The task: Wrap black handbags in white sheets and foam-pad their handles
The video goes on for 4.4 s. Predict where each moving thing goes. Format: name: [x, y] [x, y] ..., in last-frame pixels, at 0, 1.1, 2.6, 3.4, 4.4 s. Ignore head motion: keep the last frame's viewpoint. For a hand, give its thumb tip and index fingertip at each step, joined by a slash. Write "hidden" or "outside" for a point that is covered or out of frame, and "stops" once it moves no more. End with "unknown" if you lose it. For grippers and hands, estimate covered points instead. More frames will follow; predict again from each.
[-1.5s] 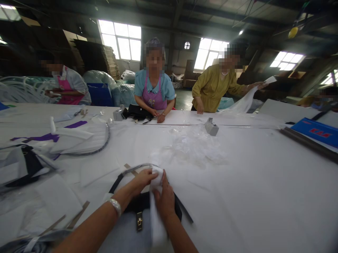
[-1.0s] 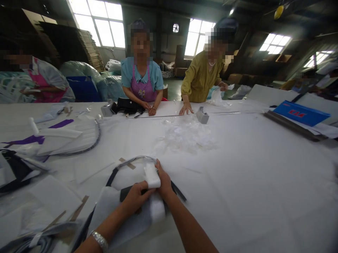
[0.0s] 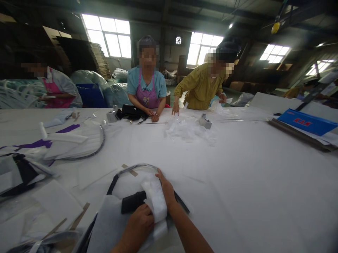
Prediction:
short white foam strip: [155, 197] [153, 192] [145, 189] [146, 181] [153, 163]
left hand: [154, 218]/[156, 224] [154, 214]/[158, 217] [148, 205]/[147, 203] [149, 185]/[150, 184] [154, 169]/[156, 167]
right hand: [159, 183]/[158, 169] [160, 184]/[158, 170] [156, 188]/[153, 185] [157, 188]/[153, 175] [154, 167]/[151, 166]

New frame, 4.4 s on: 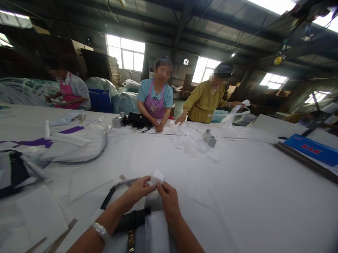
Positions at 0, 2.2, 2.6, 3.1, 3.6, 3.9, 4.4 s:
short white foam strip: [156, 179] [152, 189] [150, 183] [153, 179] [152, 182] stops
yellow-handled scissors: hidden outside [183, 218] [172, 194] [172, 191] [172, 192] [169, 192]
left hand: [158, 186]/[158, 183] [155, 185]/[156, 186] [153, 185]/[154, 186] [154, 186]/[156, 188] [153, 186]/[155, 189] stops
right hand: [158, 183]/[153, 181] outside [176, 223]/[176, 222] [164, 195]/[166, 199] [166, 193]/[167, 198] [166, 197]/[168, 198] [161, 196]/[166, 199]

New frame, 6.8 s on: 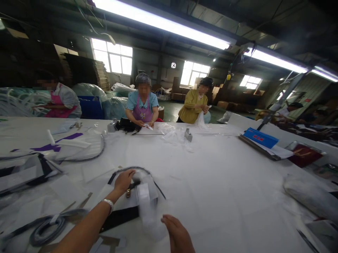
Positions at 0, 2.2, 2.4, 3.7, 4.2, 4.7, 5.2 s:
long white strip in clear plastic: hidden outside outside outside [170, 250] [168, 248] [168, 248]
black handbag in white sheet: [127, 200] [127, 200] [127, 200] [127, 200] [127, 200] [128, 200] [109, 197]
left hand: [137, 171]/[135, 173] [166, 224]/[163, 217] [150, 223]/[149, 223] outside outside [135, 213]/[141, 196] [97, 217]/[114, 203]

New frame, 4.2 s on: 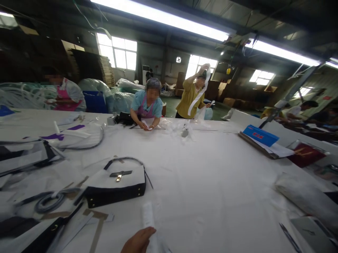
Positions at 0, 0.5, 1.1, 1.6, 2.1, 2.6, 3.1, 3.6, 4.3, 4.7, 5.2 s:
short white foam strip: [149, 126] [149, 126] [149, 126] [149, 126] [135, 145] [107, 199] [106, 236] [144, 216] [162, 210] [153, 214] outside
long white strip in clear plastic: [151, 226] [151, 246] stops
black handbag in white sheet: [117, 183] [117, 183] [101, 179] stops
left hand: [146, 239]/[156, 229] [120, 193]/[127, 179] [88, 194]/[104, 184] unknown

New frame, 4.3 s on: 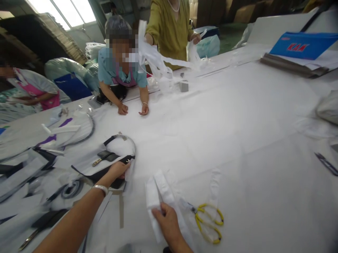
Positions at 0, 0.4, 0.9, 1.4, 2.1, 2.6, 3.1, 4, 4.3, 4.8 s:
short white foam strip: [154, 206] [145, 214] outside outside hidden hidden hidden [97, 182] [97, 179] [102, 176]
left hand: [131, 165]/[127, 170] [127, 182]/[123, 187] [129, 221]/[145, 229] [116, 226]/[120, 222] outside outside unknown
right hand: [153, 211]/[154, 215] [150, 214]/[152, 218] [131, 245]/[137, 241] outside outside outside [140, 196]/[145, 196] [140, 159]/[140, 161] [138, 157]/[139, 160] [135, 157]/[135, 160]

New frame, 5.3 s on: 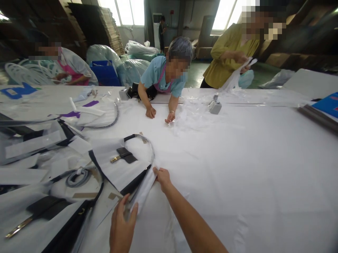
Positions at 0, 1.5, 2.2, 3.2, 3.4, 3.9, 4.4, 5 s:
short white foam strip: [143, 190] [160, 184] [162, 214] [162, 211] [165, 212] [161, 206] stops
yellow-handled scissors: outside outside outside outside [189, 252] [181, 229] [180, 232] [181, 233]
left hand: [137, 203]/[131, 195] [161, 180]/[158, 181] [164, 207]/[161, 201] [169, 198]/[168, 201] [170, 197]/[169, 200] [167, 194]/[165, 197] stops
right hand: [154, 165]/[153, 171] [204, 211]/[201, 210] outside outside [182, 250]/[177, 231] [174, 227]/[170, 215] [175, 230]/[169, 217] [176, 237]/[171, 224]

